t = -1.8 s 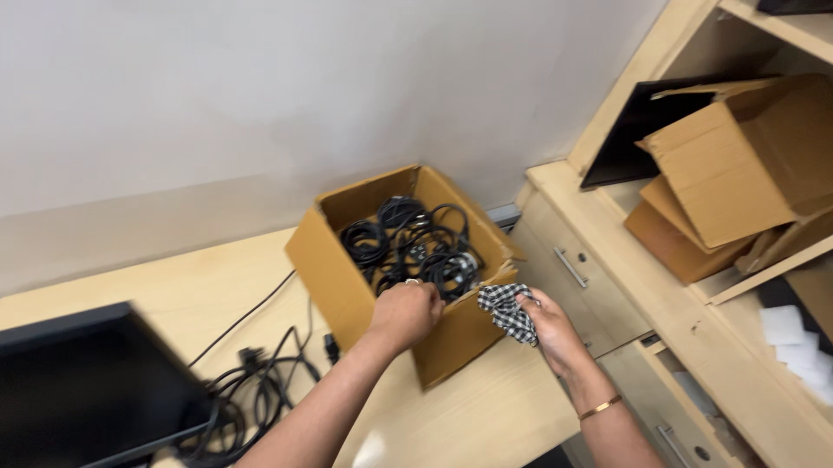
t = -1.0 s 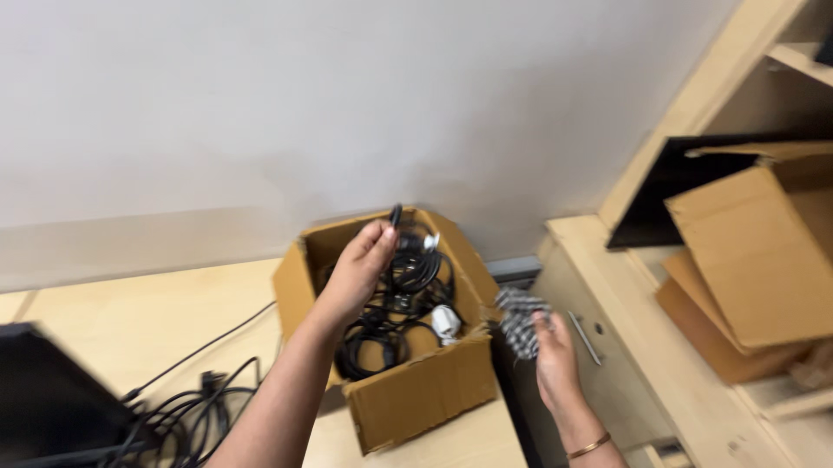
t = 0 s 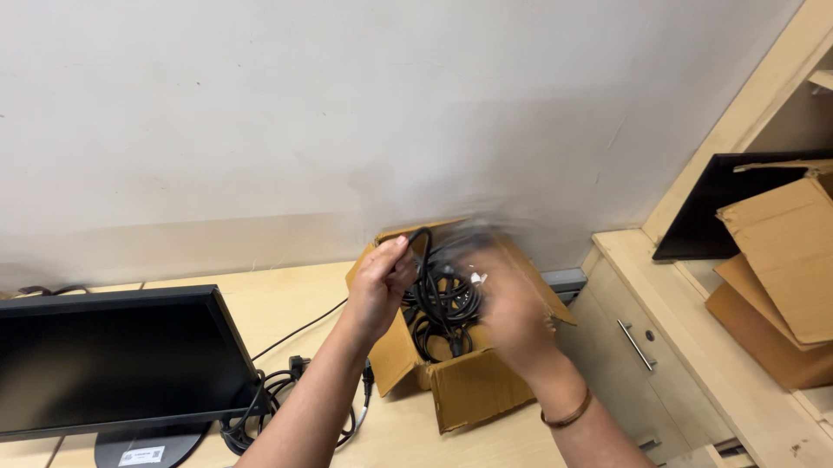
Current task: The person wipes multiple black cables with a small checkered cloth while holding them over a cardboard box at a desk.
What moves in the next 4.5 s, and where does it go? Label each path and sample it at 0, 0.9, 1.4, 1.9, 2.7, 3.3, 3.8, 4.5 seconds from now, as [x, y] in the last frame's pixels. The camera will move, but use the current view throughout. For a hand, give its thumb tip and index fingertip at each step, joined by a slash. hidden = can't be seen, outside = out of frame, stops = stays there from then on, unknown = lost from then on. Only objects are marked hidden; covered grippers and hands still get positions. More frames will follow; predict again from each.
black-and-white checkered cloth: [476, 239] [588, 230] [660, 211] [801, 224] [484, 294] [512, 300] [434, 344] [444, 326]
black power cable with three-pin plug: [442, 283] [498, 243] [655, 189] [630, 255] [461, 357] [467, 339] [438, 295] [439, 315]
left hand: [400, 241]/[392, 268] [352, 224]/[390, 208] [488, 321]/[485, 318] [385, 322]/[366, 302] [463, 331]/[468, 335] [464, 334]/[470, 345] [436, 260]/[452, 262] [442, 275]/[456, 287]
right hand: [506, 283]/[482, 250] [566, 221]/[537, 223] [744, 183]/[701, 160] outside/[798, 181] [504, 269]/[477, 261] [535, 280]/[510, 292] [444, 326]/[425, 332] [447, 311]/[432, 315]

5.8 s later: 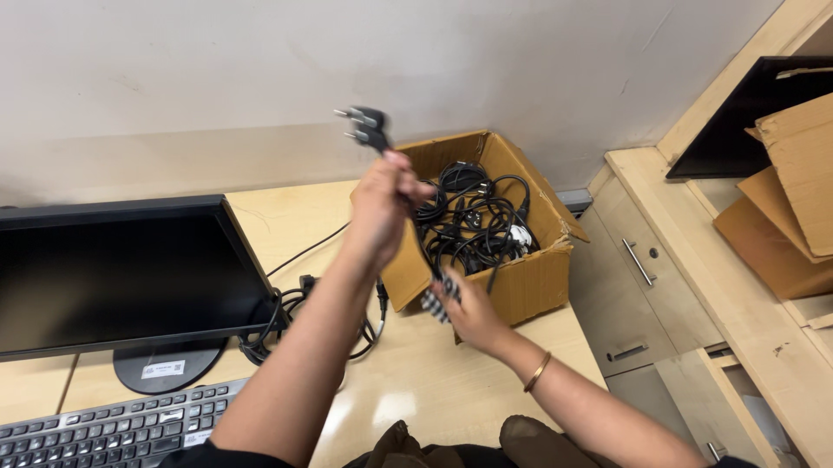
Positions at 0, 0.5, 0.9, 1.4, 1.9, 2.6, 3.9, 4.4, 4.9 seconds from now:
black-and-white checkered cloth: [439, 298] [546, 256] [512, 256] [506, 277] [458, 266] [508, 273] [472, 272] [515, 243] [513, 232]
black power cable with three-pin plug: [427, 254] [459, 268] [474, 304] [471, 292] [445, 274] [470, 276] [460, 283] [453, 249] [419, 219]
left hand: [390, 152]/[406, 169] [376, 239]/[380, 266] [449, 303]/[460, 315] [449, 304]/[449, 322] [444, 276]/[440, 294] [444, 278]/[449, 298] [472, 297]/[464, 308] [412, 259]/[412, 287] [362, 243]/[378, 270]
right hand: [439, 286]/[438, 281] [538, 243]/[530, 259] [503, 240]/[507, 271] [501, 261]/[503, 285] [464, 250]/[468, 279] [502, 252]/[501, 279] [477, 250]/[486, 272] [525, 219]/[514, 249] [529, 213]/[512, 239]

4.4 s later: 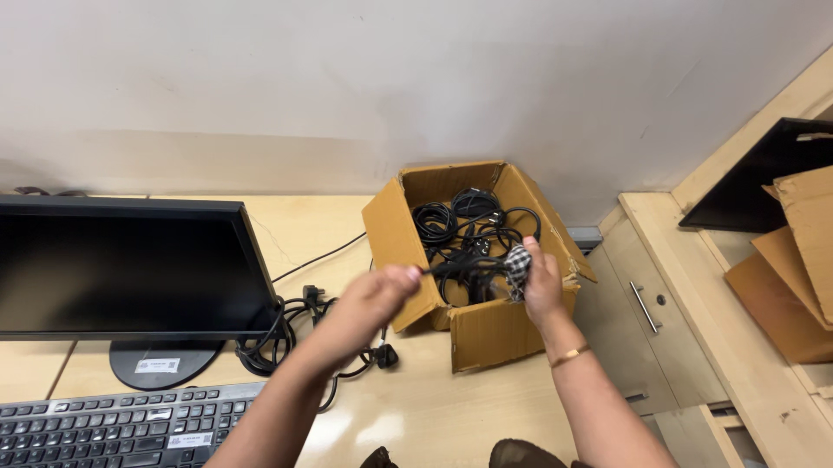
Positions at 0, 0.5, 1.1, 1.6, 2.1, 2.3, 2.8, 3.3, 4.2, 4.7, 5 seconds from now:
black-and-white checkered cloth: [518, 266] [517, 255] [472, 279] [445, 273] [452, 284] [470, 274] [459, 288] [481, 283] [473, 291] [497, 289] [458, 288]
black power cable with three-pin plug: [456, 266] [424, 233] [388, 349] [385, 353] [390, 367] [389, 357] [397, 368] [375, 366] [455, 284] [359, 384] [369, 373]
left hand: [413, 273]/[411, 301] [365, 252]/[378, 281] [421, 277]/[424, 297] [435, 274]/[438, 284] [440, 286]/[437, 296] [433, 265]/[432, 286] [449, 287]/[445, 305] [436, 281]/[433, 300] [465, 289]/[448, 310] [429, 273]/[399, 301] [422, 275]/[408, 302]
right hand: [530, 243]/[516, 272] [535, 238]/[515, 262] [492, 260]/[488, 292] [473, 253]/[472, 285] [475, 259]/[480, 291] [490, 257]/[491, 291] [487, 264]/[488, 295] [498, 267]/[490, 293] [490, 257]/[490, 289] [508, 268]/[499, 297] [478, 267]/[477, 300]

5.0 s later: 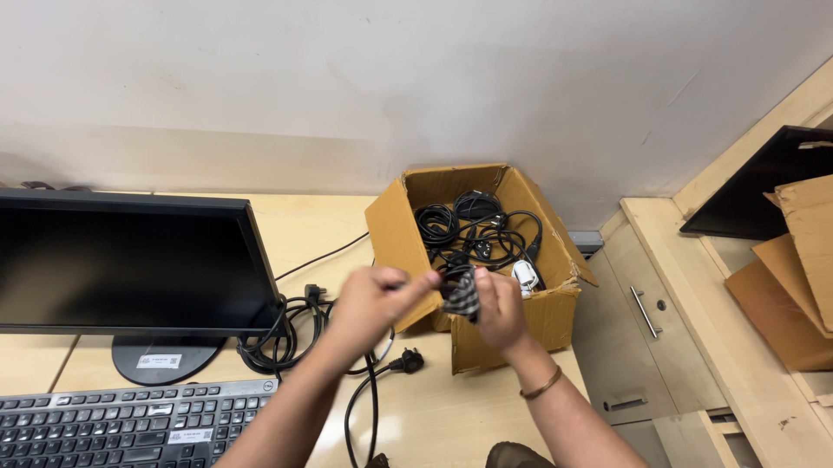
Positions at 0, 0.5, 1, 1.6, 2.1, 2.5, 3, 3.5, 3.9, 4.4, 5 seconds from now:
black-and-white checkered cloth: [462, 294] [511, 256] [513, 295] [465, 285] [504, 272] [476, 262] [474, 261] [492, 275] [515, 267] [515, 283] [491, 252]
black power cable with three-pin plug: [371, 377] [402, 285] [445, 347] [441, 359] [433, 352] [430, 367] [424, 369] [410, 377] [406, 376] [406, 363] [412, 392]
left hand: [426, 280]/[411, 306] [381, 264]/[380, 287] [422, 244]/[403, 282] [454, 268]/[436, 299] [390, 241]/[385, 250] [468, 250]/[441, 269] [428, 249]/[425, 258] [458, 252]/[423, 281] [439, 234]/[414, 273] [377, 192]/[359, 240] [482, 251]/[460, 285]
right hand: [483, 273]/[480, 307] [539, 240]/[521, 269] [524, 269]/[507, 287] [482, 259]/[474, 296] [520, 251]/[509, 277] [488, 244]/[482, 271] [486, 242]/[488, 274] [506, 256]/[486, 271] [530, 247]/[508, 259] [536, 255]/[518, 258] [504, 226]/[491, 260]

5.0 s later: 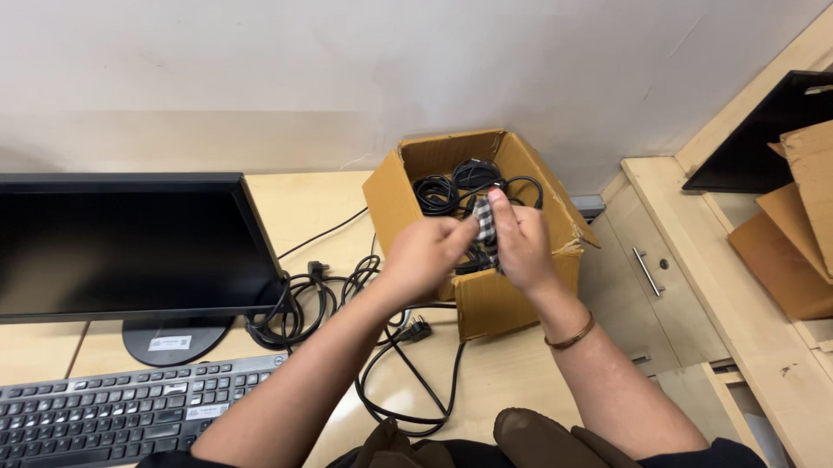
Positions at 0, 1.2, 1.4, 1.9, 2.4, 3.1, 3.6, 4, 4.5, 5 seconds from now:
black-and-white checkered cloth: [485, 222] [505, 225] [478, 232] [513, 256] [494, 238] [493, 276] [473, 251] [472, 243] [484, 273] [515, 258]
black power cable with three-pin plug: [414, 364] [410, 352] [423, 362] [423, 358] [427, 361] [444, 357] [453, 369] [458, 365] [463, 351] [477, 327]
left hand: [476, 221]/[456, 256] [364, 188]/[361, 183] [467, 223]/[459, 231] [449, 201]/[441, 229] [437, 194]/[434, 218] [380, 179]/[382, 207] [457, 235]/[442, 251] [452, 240]/[424, 262] [425, 231]/[407, 268] [501, 290]/[500, 308]
right hand: [498, 195]/[486, 231] [521, 204]/[500, 233] [491, 192]/[496, 232] [527, 233]/[509, 258] [508, 222]/[490, 242] [500, 256]/[491, 269] [488, 223]/[497, 256] [500, 231]/[476, 241] [504, 263]/[487, 254] [531, 264]/[523, 245]

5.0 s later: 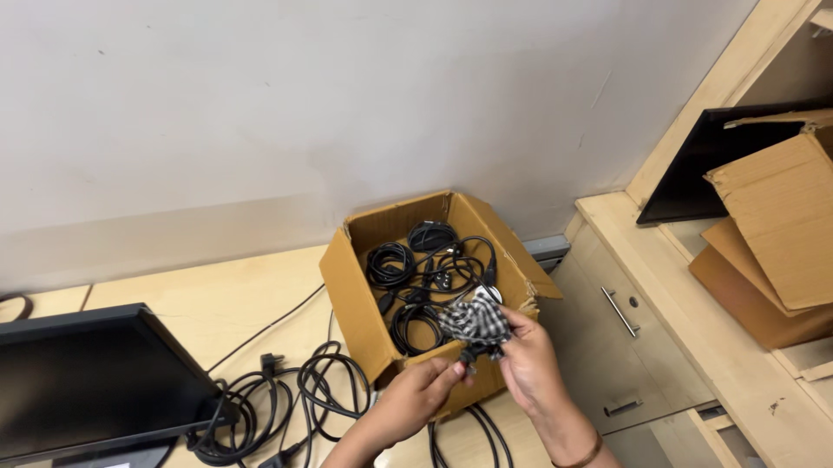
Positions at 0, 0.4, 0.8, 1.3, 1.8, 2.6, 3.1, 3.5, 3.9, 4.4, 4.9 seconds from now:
black-and-white checkered cloth: [476, 321] [488, 292] [504, 282] [476, 291] [452, 324] [483, 291] [429, 320] [427, 326] [443, 327] [516, 297] [417, 331]
black power cable with three-pin plug: [442, 409] [464, 405] [465, 413] [459, 436] [425, 452] [414, 454] [416, 452] [423, 451] [420, 456] outside outside
left hand: [459, 368]/[465, 386] [467, 336]/[475, 347] [472, 334]/[485, 350] [429, 320]/[450, 344] [412, 337]/[426, 361] [406, 358]/[400, 342] [409, 360]/[404, 348] [407, 357]/[401, 347] [413, 358]/[405, 343] [392, 347]/[382, 351] [412, 355]/[407, 347]
right hand: [494, 326]/[483, 305] [510, 325]/[490, 307] [530, 299]/[507, 280] [495, 316]/[487, 297] [478, 327]/[476, 307] [500, 327]/[484, 302] [478, 321]/[456, 308] [463, 349]/[453, 316] [471, 328]/[469, 303] [515, 302]/[518, 279] [432, 352]/[423, 325]

